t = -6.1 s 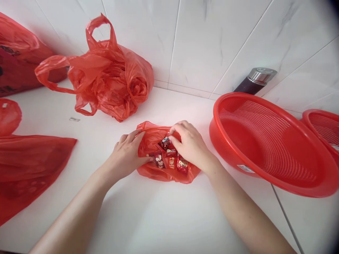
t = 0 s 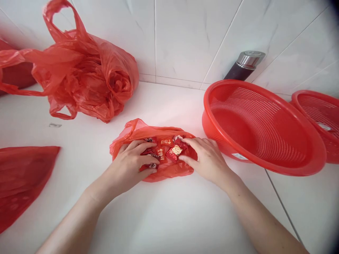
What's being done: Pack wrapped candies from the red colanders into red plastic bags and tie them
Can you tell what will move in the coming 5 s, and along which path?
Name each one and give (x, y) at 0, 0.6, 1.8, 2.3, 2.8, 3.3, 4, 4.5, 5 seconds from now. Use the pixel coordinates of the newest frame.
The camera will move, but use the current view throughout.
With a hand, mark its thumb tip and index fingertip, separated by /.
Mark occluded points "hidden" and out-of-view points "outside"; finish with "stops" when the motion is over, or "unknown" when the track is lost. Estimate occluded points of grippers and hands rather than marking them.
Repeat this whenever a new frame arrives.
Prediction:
small red plastic bag of candies: (158, 152) (158, 153) (159, 153) (160, 152) (159, 152) (158, 147) (164, 148) (159, 148) (162, 151)
maroon candy with white heart label: (152, 165) (152, 164) (149, 160) (149, 160) (149, 160) (159, 152) (159, 159) (162, 161) (162, 161)
red candy with gold label: (175, 152) (174, 158) stops
left hand: (154, 166)/(159, 166) (155, 167)/(159, 166) (133, 137)/(137, 129) (126, 132)/(129, 127) (138, 147)/(139, 143) (137, 150)/(141, 150) (147, 153)/(146, 147) (143, 150)/(142, 140) (127, 138)/(125, 137)
right hand: (182, 156)/(181, 141) (187, 152)/(184, 153) unknown

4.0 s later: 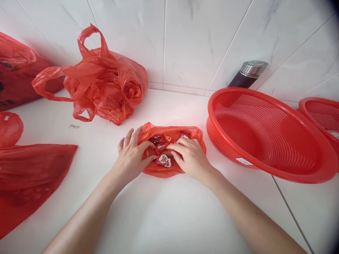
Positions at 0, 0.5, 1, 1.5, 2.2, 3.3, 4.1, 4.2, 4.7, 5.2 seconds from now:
small red plastic bag of candies: (169, 150) (165, 150) (168, 152) hidden hidden hidden hidden (212, 196) (158, 167) (166, 161)
left hand: (153, 154)/(153, 149) (150, 151)/(149, 142) (137, 139)/(135, 139) unknown
right hand: (173, 151)/(167, 150) (174, 149)/(173, 146) (199, 169)/(198, 164) outside/(319, 80) unknown

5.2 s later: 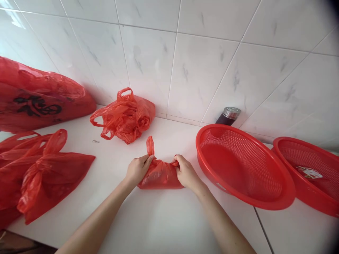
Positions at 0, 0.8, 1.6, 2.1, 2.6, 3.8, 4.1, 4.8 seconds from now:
small red plastic bag of candies: (160, 175) (160, 176) (157, 177) (140, 191) (139, 188) (141, 188) (141, 187) (146, 189)
left hand: (152, 155)/(152, 165) (155, 159)/(150, 163) (143, 153)/(148, 158) (122, 169)/(126, 176) (116, 173)/(127, 170) (109, 173)/(117, 172) (110, 173)/(118, 171) (141, 179)/(144, 179)
right hand: (178, 167)/(174, 164) (168, 165)/(165, 165) (177, 156)/(170, 153) (178, 158)/(174, 153) (176, 149)/(173, 143) (178, 148)/(175, 142) (177, 148)/(175, 143) (170, 139)/(170, 130)

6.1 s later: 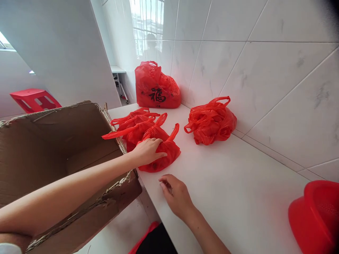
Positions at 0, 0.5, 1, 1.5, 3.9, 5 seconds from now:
small red plastic bag of candies: (160, 155) (156, 149) (119, 118) (65, 142) (99, 136) (99, 136)
large cardboard box: (66, 173) (65, 166) (58, 188) (66, 185) (104, 145) (93, 156)
left hand: (167, 153)/(163, 143) (161, 145)/(160, 139) (118, 99)/(125, 101) (77, 134)/(73, 133) unknown
right hand: (164, 185)/(159, 182) (140, 188)/(134, 179) (126, 190)/(122, 186) (142, 211)/(132, 210) (114, 178)/(115, 166) (135, 205)/(134, 194)

